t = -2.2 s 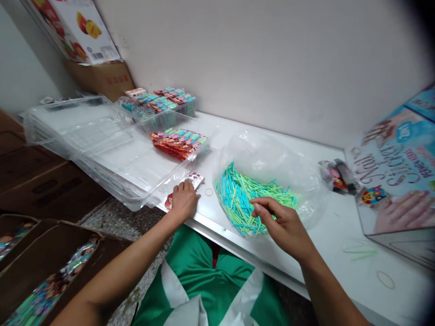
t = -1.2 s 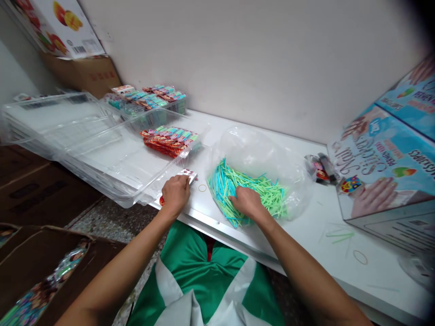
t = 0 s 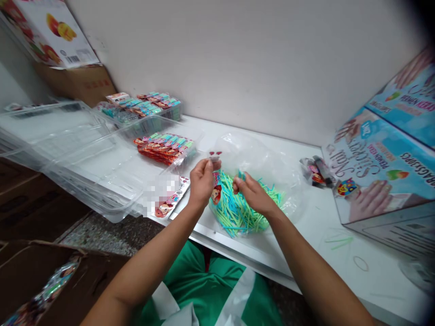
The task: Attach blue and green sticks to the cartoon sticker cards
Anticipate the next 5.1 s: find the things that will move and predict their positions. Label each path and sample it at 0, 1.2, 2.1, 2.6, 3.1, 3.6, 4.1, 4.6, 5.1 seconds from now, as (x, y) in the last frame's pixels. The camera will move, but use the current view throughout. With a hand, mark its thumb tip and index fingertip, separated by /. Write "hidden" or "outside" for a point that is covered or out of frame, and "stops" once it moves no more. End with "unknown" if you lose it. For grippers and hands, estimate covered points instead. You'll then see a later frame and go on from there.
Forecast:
cartoon printed packet: (215, 178) (207, 225) (209, 229) (207, 216) (204, 231) (201, 249) (206, 253) (208, 250) (209, 248)
bunch of blue sticks: (241, 177) (228, 198) (224, 205) (223, 213) (221, 218) (218, 222) (213, 217) stops
left hand: (216, 164)/(220, 164) (217, 207)/(218, 205) (218, 214)/(219, 216) (215, 216)/(215, 214) (218, 222)/(219, 223) (224, 229)/(224, 232) (218, 217)/(223, 224) (217, 214)/(217, 221) (219, 215)/(219, 221)
right hand: (237, 179)/(235, 185) (226, 205)/(231, 210) (223, 212)/(228, 216) (226, 221)/(233, 223) (234, 223)/(216, 202) (221, 216)/(211, 199) (222, 200)/(220, 202) (227, 206)/(229, 214) (223, 207)/(222, 211)

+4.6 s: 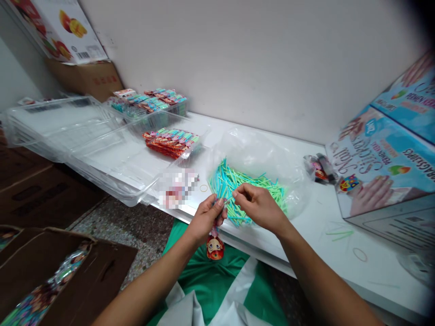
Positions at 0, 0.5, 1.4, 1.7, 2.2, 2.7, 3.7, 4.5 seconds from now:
cartoon printed packet: (216, 233) (217, 231) (216, 232) (216, 233) (211, 231) (210, 235) (214, 230) (203, 182)
bunch of blue sticks: (221, 204) (222, 201) (224, 200) (224, 200) (218, 202) (215, 206) (216, 204) (204, 175)
left hand: (226, 200)/(224, 207) (227, 201)/(226, 208) (226, 202)/(227, 207) (227, 204)/(227, 210) (223, 202)/(222, 208) (223, 206)/(222, 211) (227, 205)/(227, 206) (206, 183)/(204, 176)
right hand: (234, 193)/(236, 201) (231, 194)/(230, 198) (229, 193)/(228, 194) (230, 188)/(226, 186) (240, 191)/(236, 193) (238, 205)/(231, 195) (232, 202)/(232, 179) (245, 175)/(247, 158)

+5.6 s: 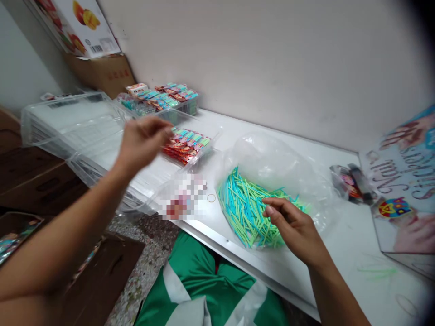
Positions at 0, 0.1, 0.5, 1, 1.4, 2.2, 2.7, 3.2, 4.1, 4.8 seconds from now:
cartoon printed packet: (186, 199) (186, 199) (186, 199) (194, 192) (194, 217) (217, 203) (245, 196) (245, 206) (240, 225) (232, 251)
bunch of blue sticks: hidden hidden hidden hidden hidden (257, 187) (250, 205) (244, 212) (274, 206) (254, 210)
left hand: (176, 137)/(173, 134) (201, 178)/(200, 174) (193, 197)/(193, 195) (196, 193)/(193, 193) (190, 191)/(191, 193) (216, 186)/(208, 185) (245, 178)/(237, 178) (242, 187)/(243, 183) (242, 204)/(241, 202) (242, 220)/(244, 217)
right hand: (269, 211)/(263, 202) (272, 217)/(265, 208) (293, 241)/(284, 230) (258, 221)/(254, 220) (228, 197)/(233, 198) (261, 192)/(261, 195) (255, 209)/(255, 211) (250, 219)/(248, 222) (271, 206)/(255, 205) (252, 215)/(251, 220)

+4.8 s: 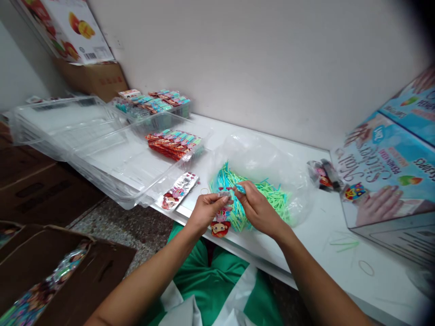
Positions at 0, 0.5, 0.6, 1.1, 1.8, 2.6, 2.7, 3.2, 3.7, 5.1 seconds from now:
cartoon printed packet: (222, 214) (216, 214) (217, 209) (223, 205) (215, 207) (221, 214) (216, 230) (220, 225) (227, 228) (227, 228)
bunch of blue sticks: (240, 189) (238, 197) (236, 198) (232, 205) (229, 203) (230, 210) (227, 211) (223, 208) (228, 214) (229, 217)
left hand: (231, 199)/(233, 198) (230, 206)/(224, 208) (228, 204)/(223, 208) (219, 206)/(225, 203) (222, 207)/(222, 210) (228, 215)/(229, 219) (229, 214)/(230, 219) (228, 206)/(230, 211) (232, 208)/(234, 213) (233, 210)/(237, 220)
right hand: (238, 194)/(238, 198) (238, 202)/(244, 208) (237, 205)/(244, 211) (235, 213)/(241, 215) (233, 211)/(247, 218) (231, 215)/(229, 210) (228, 205)/(231, 207) (231, 191)/(229, 195) (237, 201)/(236, 205) (234, 201)/(233, 197)

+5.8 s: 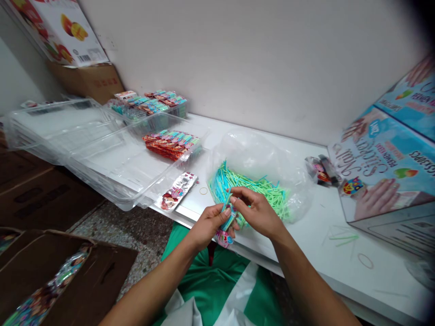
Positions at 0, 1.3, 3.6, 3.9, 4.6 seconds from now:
cartoon printed packet: (227, 227) (221, 201) (160, 131) hidden hidden
bunch of blue sticks: (229, 217) (223, 193) (163, 128) hidden hidden
left hand: (232, 210)/(237, 216) (222, 200)/(225, 188) (164, 128)/(159, 127) (167, 106)/(168, 111) (193, 190)/(188, 191)
right hand: (233, 199)/(229, 196) (234, 192)/(230, 194) (247, 168)/(240, 169) (245, 176)/(239, 177) (253, 202)/(253, 210)

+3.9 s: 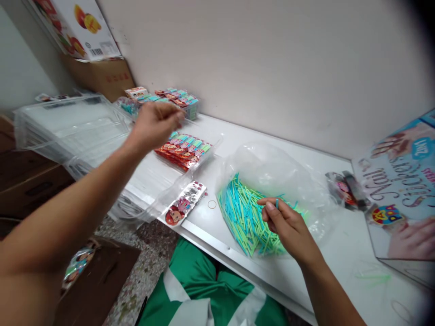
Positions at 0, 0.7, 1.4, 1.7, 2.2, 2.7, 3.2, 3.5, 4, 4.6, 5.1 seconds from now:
cartoon printed packet: (185, 204) (185, 204) (199, 199) (199, 198) (219, 192) (248, 184) (242, 196) (243, 190) (237, 211) (247, 246) (236, 253)
bunch of blue sticks: hidden hidden hidden hidden (264, 204) (291, 203) (273, 213) (247, 217) (263, 219) stops
left hand: (181, 118)/(181, 121) (202, 206)/(197, 205) (197, 197)/(198, 192) (198, 196)/(200, 193) (222, 185)/(222, 186) (248, 183)/(247, 185) (242, 193)/(238, 194) (248, 191)/(244, 192) (240, 206)/(234, 204) (251, 228)/(253, 226) (250, 231)/(250, 233)
right hand: (268, 206)/(258, 203) (275, 237)/(273, 245) (242, 234)/(244, 231) (259, 214)/(263, 216) (269, 209)/(268, 212) (293, 197)/(280, 199) (270, 214)/(252, 215) (254, 226)/(250, 227) (262, 223)/(259, 224) (259, 222)/(263, 232) (259, 225)/(263, 233)

